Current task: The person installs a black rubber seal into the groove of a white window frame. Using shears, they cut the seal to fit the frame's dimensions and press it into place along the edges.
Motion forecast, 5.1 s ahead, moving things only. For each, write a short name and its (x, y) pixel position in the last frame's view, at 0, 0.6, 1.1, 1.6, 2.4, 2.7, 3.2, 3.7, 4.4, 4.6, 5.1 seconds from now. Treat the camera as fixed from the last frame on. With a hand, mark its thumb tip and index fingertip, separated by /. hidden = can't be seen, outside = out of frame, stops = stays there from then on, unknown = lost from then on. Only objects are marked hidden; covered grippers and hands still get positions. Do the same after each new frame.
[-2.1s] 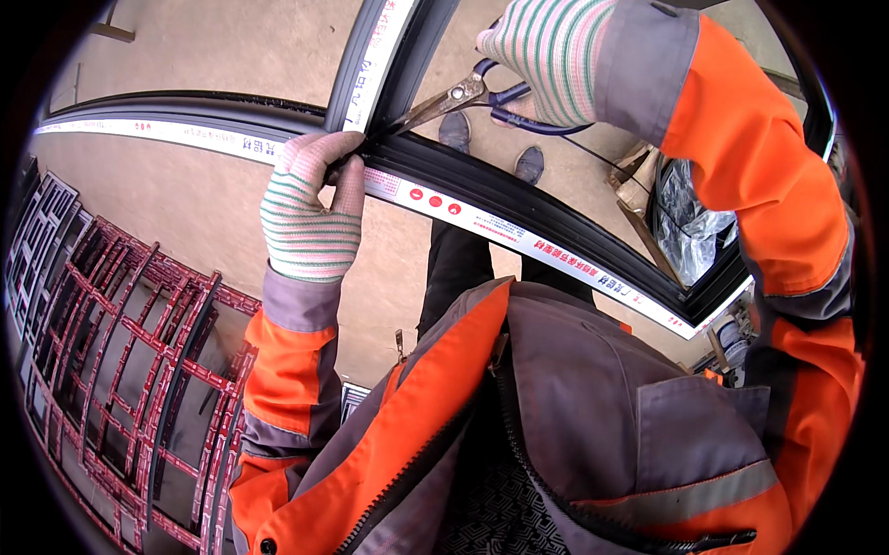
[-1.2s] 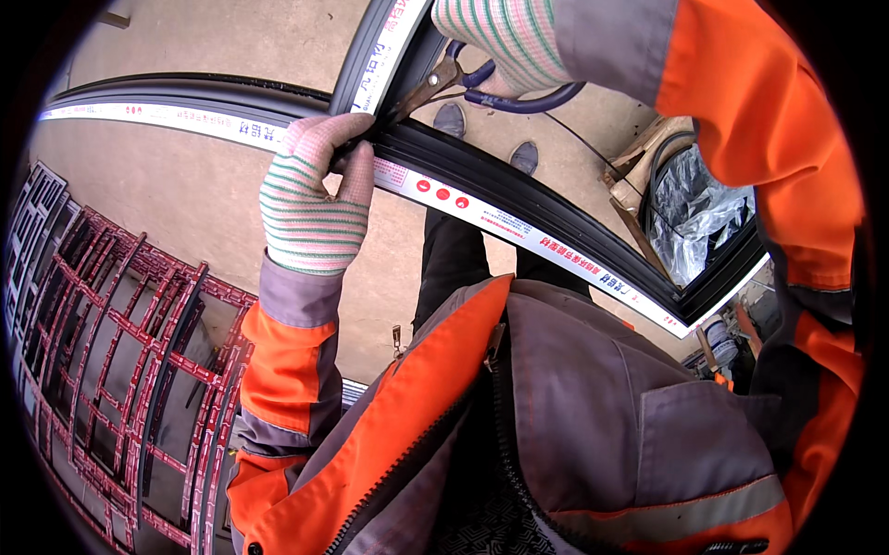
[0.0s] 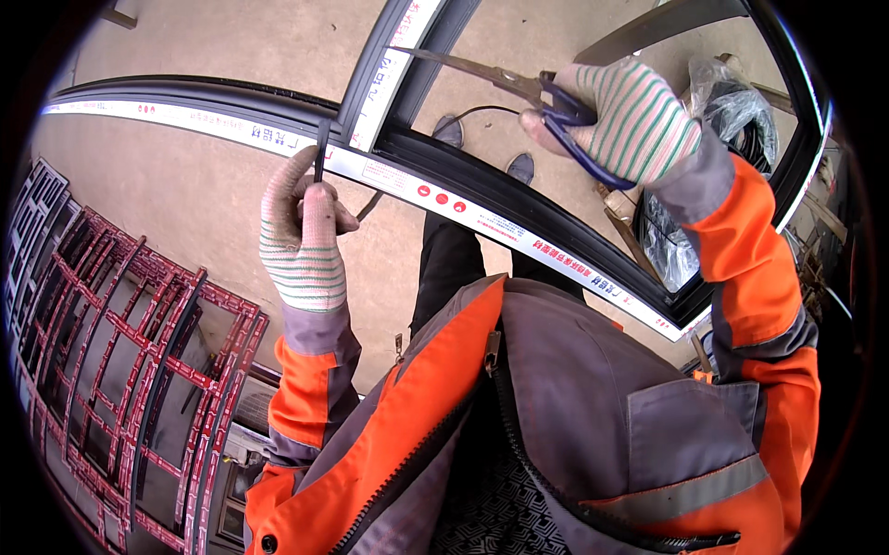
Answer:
metal shears with dark purple handles: (531, 90) (372, 208) (324, 230) (330, 231) (329, 230) (327, 232) (330, 235) (338, 243) (377, 267) (457, 264) (565, 312)
long black rubber seal strip: (320, 164) (367, 233) (335, 190) (345, 194) (346, 192) (344, 192) (351, 197) (359, 201) (412, 217) (494, 223) (606, 279)
left hand: (320, 187)/(314, 156) (337, 215)/(385, 204) (285, 214)/(326, 208) (292, 214)/(336, 212) (294, 213)/(335, 210) (294, 215)/(336, 212) (296, 219)/(339, 217) (300, 223)/(344, 220) (359, 239)/(397, 230) (429, 243)/(464, 236) (573, 317)/(576, 288)
right hand: (528, 125)/(559, 104) (419, 239)/(443, 202) (416, 136)/(443, 129) (402, 135)/(419, 130) (393, 132)/(414, 130) (405, 137)/(424, 134) (412, 137)/(431, 133) (543, 204)/(545, 199) (655, 274)/(655, 264) (685, 279)/(690, 263) (585, 326)/(607, 291)

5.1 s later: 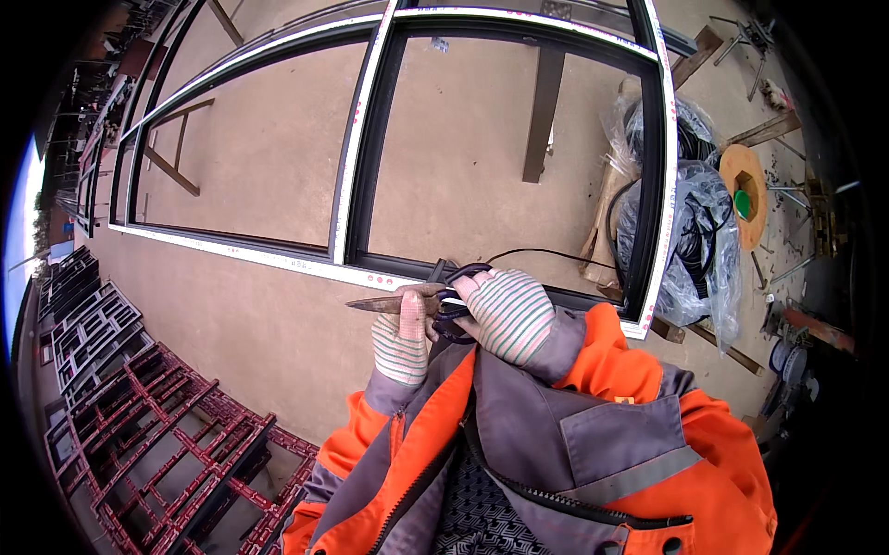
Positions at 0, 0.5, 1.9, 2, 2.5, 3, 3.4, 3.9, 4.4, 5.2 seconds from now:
metal shears with dark purple handles: (431, 304) (494, 258) (408, 271) (408, 269) (413, 268) (405, 270) (382, 291) (376, 295) (378, 293) (383, 291)
long black rubber seal strip: (438, 273) (374, 265) (336, 255) (336, 252) (344, 249) (342, 241) (327, 242) (324, 246) (327, 249) (330, 250)
left hand: (410, 291)/(435, 290) (401, 265)/(413, 246) (336, 270)/(366, 255) (336, 265)/(368, 255) (341, 263)/(374, 256) (325, 261)/(364, 253) (307, 255)/(342, 252) (309, 255)/(331, 257) stops
right hand: (468, 320)/(466, 289) (474, 286)/(479, 280) (377, 305)/(387, 314) (375, 308)/(386, 315) (377, 310)/(385, 310) (374, 302)/(388, 306) (362, 322)/(385, 318) (362, 323)/(378, 326) (365, 325)/(384, 325) (368, 316)/(389, 322)

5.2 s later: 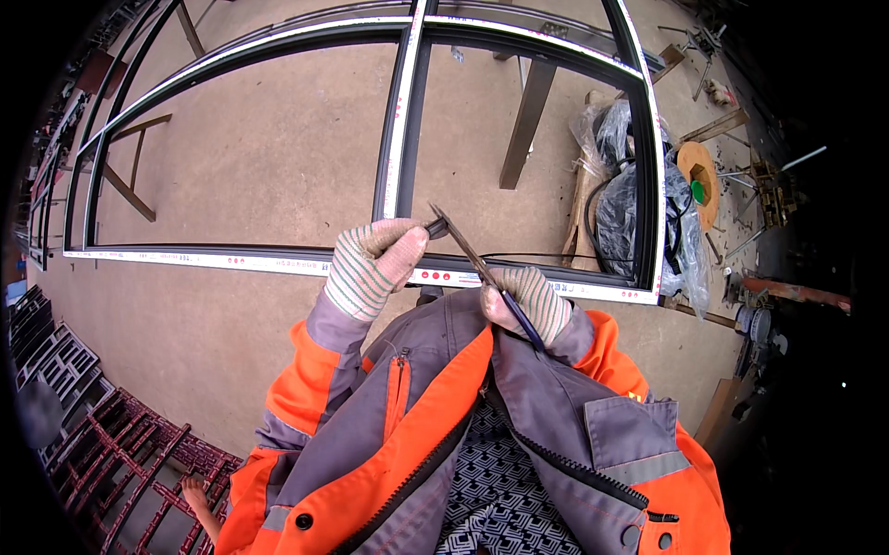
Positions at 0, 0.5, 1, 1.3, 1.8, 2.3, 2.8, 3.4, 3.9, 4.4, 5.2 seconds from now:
metal shears with dark purple handles: (483, 272) (507, 257) (508, 257) (506, 257) (494, 246) (523, 255) (594, 245) (657, 280) (716, 281) (713, 214) (658, 126)
long black rubber seal strip: (435, 229) (420, 216) (402, 227) (405, 225) (442, 235) (482, 257) (563, 233) (607, 230) (630, 213) (596, 141) (552, 78)
left hand: (420, 230)/(427, 235) (408, 216)/(430, 227) (381, 227)/(425, 241) (386, 228)/(430, 238) (433, 194)/(454, 195) (478, 211)/(480, 206) (557, 210)/(553, 204) (561, 169)/(555, 168) (502, 131)/(496, 133) (478, 89)/(475, 93) (440, 55)/(435, 61)
right hand: (477, 297)/(484, 306) (491, 281)/(495, 292) (484, 280)/(492, 285) (483, 279)/(492, 284) (459, 271)/(468, 272) (491, 282)/(502, 281) (574, 260)/(574, 262) (648, 297)/(654, 288) (700, 282)/(706, 277) (699, 211)/(702, 212) (648, 127)/(651, 126)

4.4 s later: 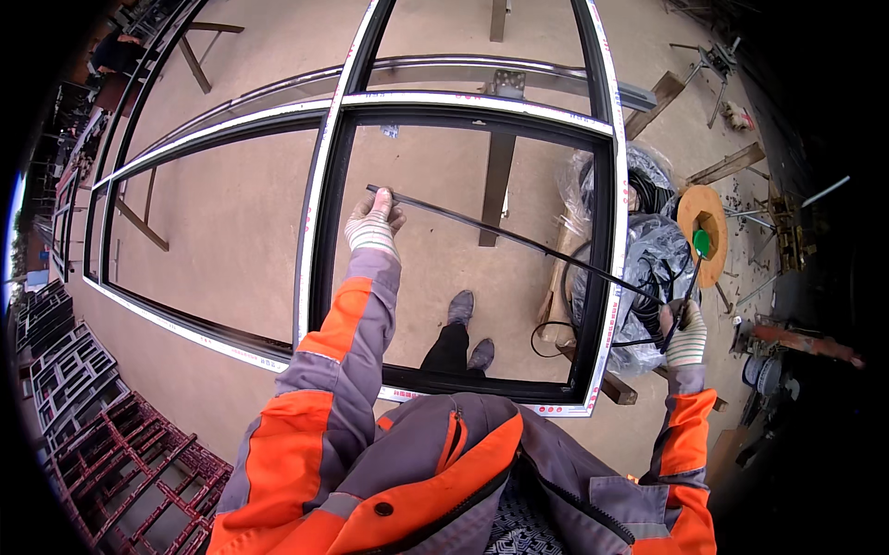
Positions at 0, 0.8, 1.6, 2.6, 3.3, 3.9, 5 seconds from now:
metal shears with dark purple handles: (682, 314) (625, 199) (623, 194) (622, 185) (622, 183) (625, 185) (606, 176)
long black rubber seal strip: (521, 240) (492, 150) (478, 145) (474, 146) (472, 146) (473, 146) (490, 148)
left hand: (385, 190)/(386, 192) (376, 132)/(375, 136) (372, 129)/(373, 136) (366, 129)/(373, 137) (361, 128)/(371, 132) (359, 128)/(370, 131) (369, 129)/(375, 133)
right hand: (664, 310)/(669, 310) (613, 200)/(617, 198) (609, 197)/(612, 198) (608, 190)/(611, 192) (607, 189)/(610, 190) (611, 187)/(614, 189) (597, 185)/(604, 180)

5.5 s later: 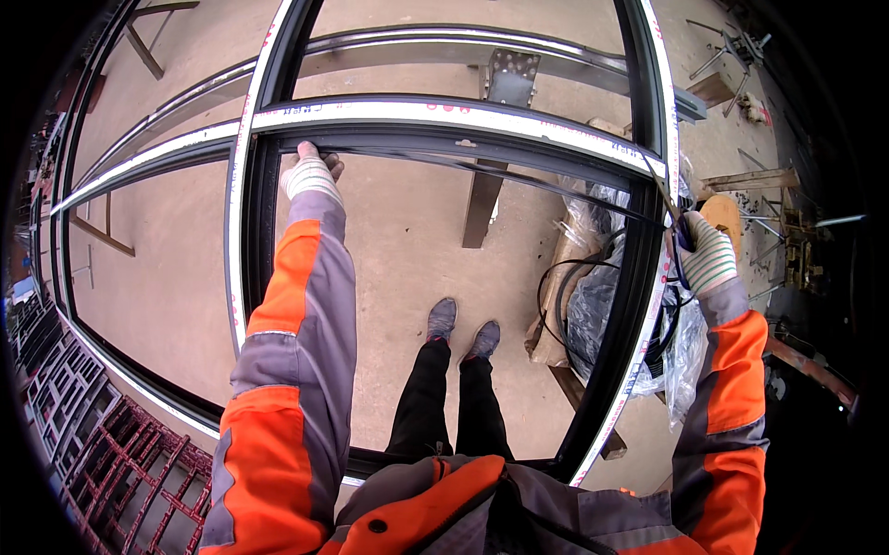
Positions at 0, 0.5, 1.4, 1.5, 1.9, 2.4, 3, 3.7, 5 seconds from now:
long black rubber seal strip: (500, 173) (504, 166) (520, 164) (523, 163) (521, 162) (516, 162) (517, 162) (524, 164) (535, 164)
left hand: (305, 142)/(315, 147) (312, 141)/(322, 149) (322, 139)/(332, 144) (325, 140)/(334, 145) (339, 139)/(345, 144) (363, 142)/(366, 144) (382, 141)/(386, 145) (416, 144)/(415, 149) (455, 146)/(459, 148)

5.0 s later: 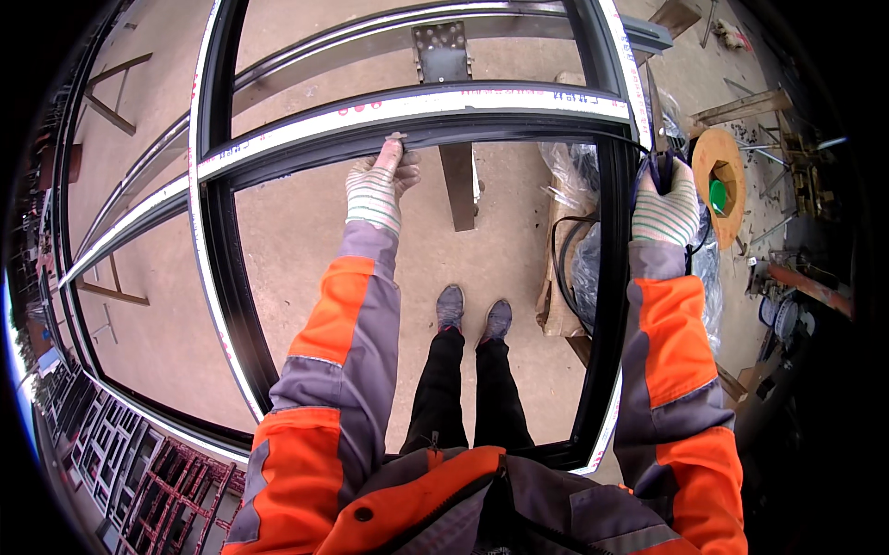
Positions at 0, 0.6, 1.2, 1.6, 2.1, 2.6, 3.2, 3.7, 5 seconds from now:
metal shears with dark purple handles: (660, 143) (657, 140) (657, 141) (655, 141) (650, 140) (652, 140) (655, 143) (654, 142) (640, 141)
long black rubber seal strip: (479, 136) (485, 133) (490, 137) (493, 138) (498, 137) (507, 136) (491, 138) (501, 139) (505, 137)
left hand: (392, 141)/(400, 140) (415, 139)/(421, 146) (442, 137)/(447, 142) (455, 137)/(457, 143) (472, 135)/(476, 141) (491, 135)/(493, 143) (519, 134)/(519, 146) (534, 134)/(534, 148) (578, 134)/(578, 144)

